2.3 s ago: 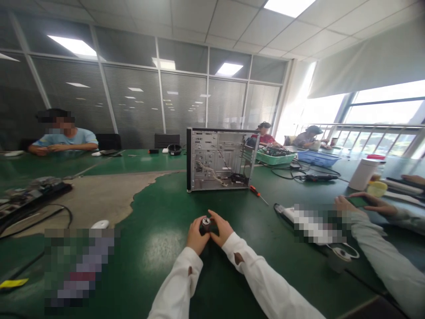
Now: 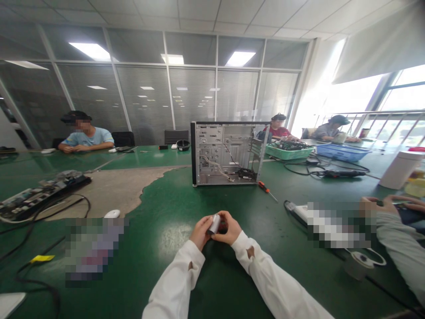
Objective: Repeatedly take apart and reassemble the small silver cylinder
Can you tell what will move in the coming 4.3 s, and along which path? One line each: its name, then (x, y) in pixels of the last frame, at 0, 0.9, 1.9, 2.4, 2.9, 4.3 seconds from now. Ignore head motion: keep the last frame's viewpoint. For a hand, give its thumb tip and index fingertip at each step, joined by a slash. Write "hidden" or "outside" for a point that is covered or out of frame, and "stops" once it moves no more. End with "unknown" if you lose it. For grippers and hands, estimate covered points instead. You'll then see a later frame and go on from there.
small silver cylinder: (215, 224) (213, 225) (215, 225) (213, 224) (213, 223) (223, 214)
right hand: (214, 237)/(217, 217) (215, 240)/(216, 214) (214, 239)/(217, 214) (214, 240)/(216, 213) (217, 228)/(215, 218) (230, 210)/(220, 215)

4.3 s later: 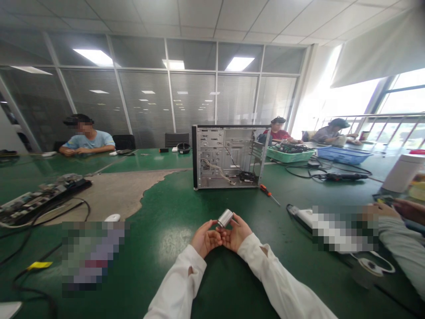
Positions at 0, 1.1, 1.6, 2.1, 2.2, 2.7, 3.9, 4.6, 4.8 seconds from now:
small silver cylinder: (225, 218) (226, 219) (221, 226) (218, 230) (218, 230) (216, 229) (218, 228) (207, 223) (207, 224)
left hand: (212, 221)/(220, 223) (207, 220)/(209, 218) (203, 220)/(203, 216) (204, 221)/(204, 216) (206, 224)/(205, 216) (219, 236)/(218, 224) (223, 238)/(221, 224) (213, 229)/(211, 219) (212, 230)/(209, 219)
right hand: (232, 214)/(222, 220) (225, 220)/(227, 212) (222, 237)/(219, 216) (219, 240)/(215, 216) (219, 240)/(217, 217) (222, 239)/(219, 215) (222, 227)/(218, 224) (227, 225)/(225, 225) (229, 231)/(227, 227)

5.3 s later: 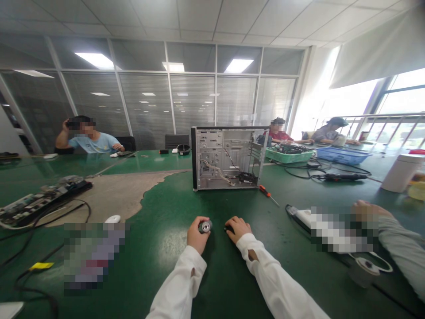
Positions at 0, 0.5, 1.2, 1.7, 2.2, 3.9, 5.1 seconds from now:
small silver cylinder: (205, 228) (206, 224) (213, 227) (256, 238) hidden (337, 256) (337, 256)
small silver cylinder: (364, 271) (364, 271) (364, 271) (364, 271) hidden hidden (208, 222)

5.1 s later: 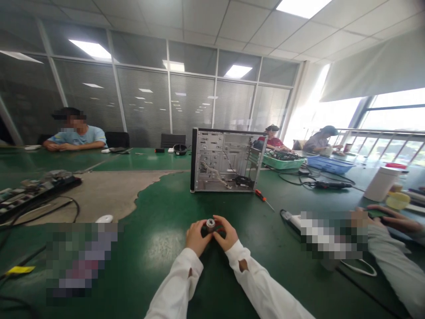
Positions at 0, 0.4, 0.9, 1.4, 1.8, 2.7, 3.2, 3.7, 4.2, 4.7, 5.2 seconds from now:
small silver cylinder: (211, 225) (212, 228) (216, 228) (218, 230) (217, 228) (216, 229) (218, 227) (219, 225) (222, 225) (222, 222) (216, 229)
left hand: (211, 234)/(210, 222) (210, 234)/(211, 224) (211, 234)/(213, 223) (217, 234)/(212, 222) (211, 225)/(210, 222) (209, 222)/(211, 227) (209, 222)/(212, 229) (211, 224)/(211, 232) (214, 227)/(212, 236) (213, 226)/(215, 229) (207, 220)/(215, 225)
right hand: (218, 235)/(215, 218) (215, 235)/(212, 222) (217, 234)/(212, 226) (217, 237)/(214, 219) (217, 242)/(214, 219) (216, 235)/(214, 226) (218, 227)/(215, 224) (222, 218)/(214, 226) (226, 218)/(216, 229) (224, 219)/(220, 224) (214, 241)/(215, 221)

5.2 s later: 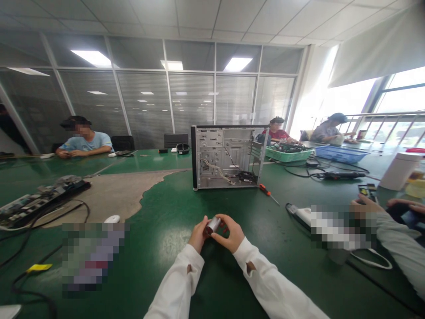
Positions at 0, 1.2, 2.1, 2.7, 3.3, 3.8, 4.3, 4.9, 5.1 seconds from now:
small silver cylinder: (213, 225) (217, 227) (206, 222) (207, 223) (213, 228) (255, 252) (376, 280) (370, 271) (370, 271)
left hand: (208, 217)/(216, 222) (220, 235)/(218, 222) (209, 228)/(208, 217) (201, 233)/(205, 217) (206, 232)/(212, 223) (208, 230)/(213, 222) stops
right hand: (215, 237)/(216, 218) (221, 227)/(218, 225) (228, 228)/(226, 227) (244, 227)/(236, 220) (229, 235)/(219, 216) (256, 260)/(252, 239) (369, 276)/(390, 265) (229, 234)/(220, 230) (248, 242)/(239, 241)

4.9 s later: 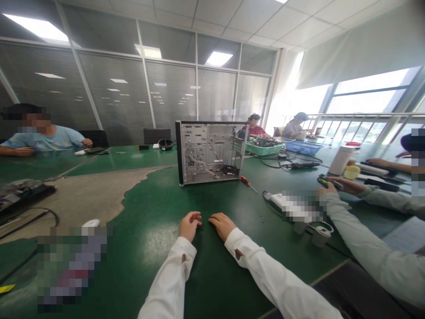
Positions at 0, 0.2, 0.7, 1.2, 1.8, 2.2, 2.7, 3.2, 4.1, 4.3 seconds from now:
small silver cylinder: (300, 227) (300, 227) (300, 227) (332, 234) (272, 224) (202, 217) (202, 216) (204, 215) stops
left hand: (197, 223)/(201, 214) (197, 222)/(201, 214) (198, 222)/(202, 215) (198, 222)/(202, 215) (198, 222)/(202, 215) (198, 223)/(200, 213) (204, 223)/(200, 214) stops
right hand: (216, 224)/(208, 221) (233, 228)/(225, 229) (326, 228)/(328, 224) (316, 226)/(316, 218) (265, 222)/(263, 214) (203, 226)/(202, 203) (205, 228)/(200, 209) (206, 230)/(203, 208) (209, 228)/(206, 203) (210, 227)/(205, 205)

